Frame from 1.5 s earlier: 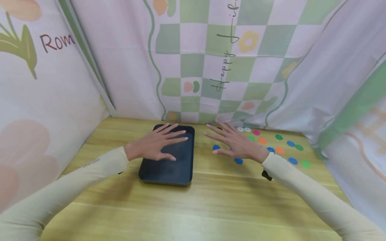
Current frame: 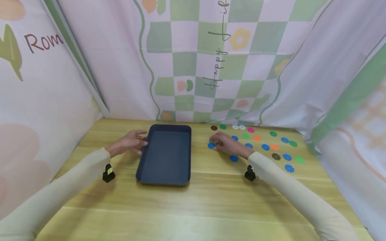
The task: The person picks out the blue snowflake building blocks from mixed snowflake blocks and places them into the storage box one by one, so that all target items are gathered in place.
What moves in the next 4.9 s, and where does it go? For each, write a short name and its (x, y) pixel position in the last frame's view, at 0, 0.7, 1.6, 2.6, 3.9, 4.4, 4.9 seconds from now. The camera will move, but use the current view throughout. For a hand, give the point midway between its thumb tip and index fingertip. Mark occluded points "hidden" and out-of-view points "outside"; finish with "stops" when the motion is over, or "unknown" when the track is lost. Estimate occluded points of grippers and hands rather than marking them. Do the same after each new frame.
dark rectangular storage tray: (165, 155) (177, 154) (182, 156) stops
blue snowflake block: (212, 145) (214, 140) (181, 133) (170, 135) stops
left hand: (155, 137) (165, 138) (170, 138) stops
right hand: (219, 144) (223, 138) (192, 132) (180, 134) (211, 126) (236, 129) (242, 132)

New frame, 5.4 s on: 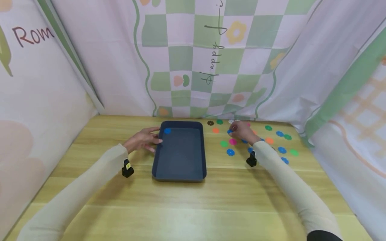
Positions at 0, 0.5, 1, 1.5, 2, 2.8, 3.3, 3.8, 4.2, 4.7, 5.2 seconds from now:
blue snowflake block: (230, 132) (230, 131) (226, 126) (212, 122) (188, 127) (170, 137) (166, 140) stops
right hand: (238, 132) (237, 132) (233, 124) (221, 120) (199, 125) (180, 135) (177, 138) (177, 136) (187, 129) (215, 120) (253, 118)

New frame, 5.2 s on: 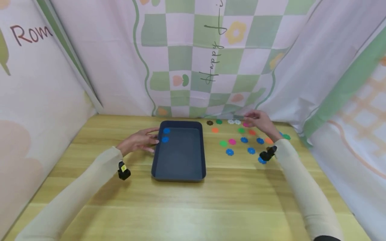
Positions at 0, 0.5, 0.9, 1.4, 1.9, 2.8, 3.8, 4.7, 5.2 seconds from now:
blue snowflake block: (279, 134) (279, 134) (279, 134) (279, 133) (278, 133) (231, 122) (170, 145) (164, 149) (165, 150)
right hand: (252, 118) (274, 122) (289, 127) (287, 133) (287, 133) (242, 122) (182, 144) (175, 147) (176, 145)

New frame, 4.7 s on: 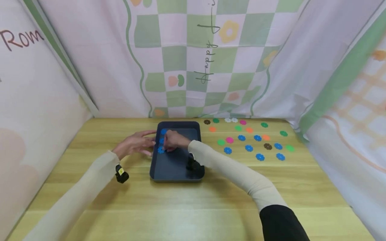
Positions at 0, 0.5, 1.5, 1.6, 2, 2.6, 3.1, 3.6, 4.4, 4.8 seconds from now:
blue snowflake block: (227, 151) (227, 151) (227, 151) (227, 151) (227, 151) (227, 151) (227, 151) (227, 152) (214, 140) (192, 145)
right hand: (172, 148) (173, 145) (209, 133) (214, 134) (232, 138) (234, 147) (234, 148) (234, 151) (222, 139) (200, 144)

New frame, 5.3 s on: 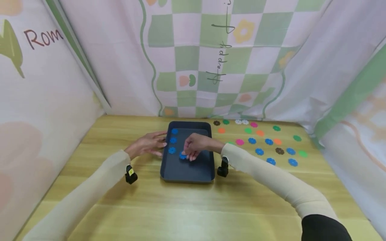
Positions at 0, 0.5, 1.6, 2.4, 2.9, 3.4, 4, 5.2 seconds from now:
blue snowflake block: (183, 156) (171, 160) stops
blue snowflake block: (252, 141) (252, 141) (252, 141) (252, 141) (252, 140) (252, 140) (252, 141) (197, 147)
right hand: (192, 154) (181, 160) (202, 141) (248, 128) (260, 141) (261, 140) (262, 140) (206, 146)

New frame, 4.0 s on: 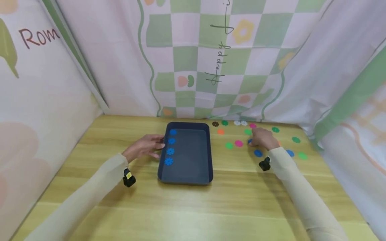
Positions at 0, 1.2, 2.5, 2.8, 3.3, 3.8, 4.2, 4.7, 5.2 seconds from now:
blue snowflake block: (250, 142) (194, 148) (167, 174) (166, 174) (171, 174) stops
right hand: (261, 141) (204, 147) (179, 172) (177, 171) (179, 160) (194, 146) (218, 140) (259, 139) (266, 152)

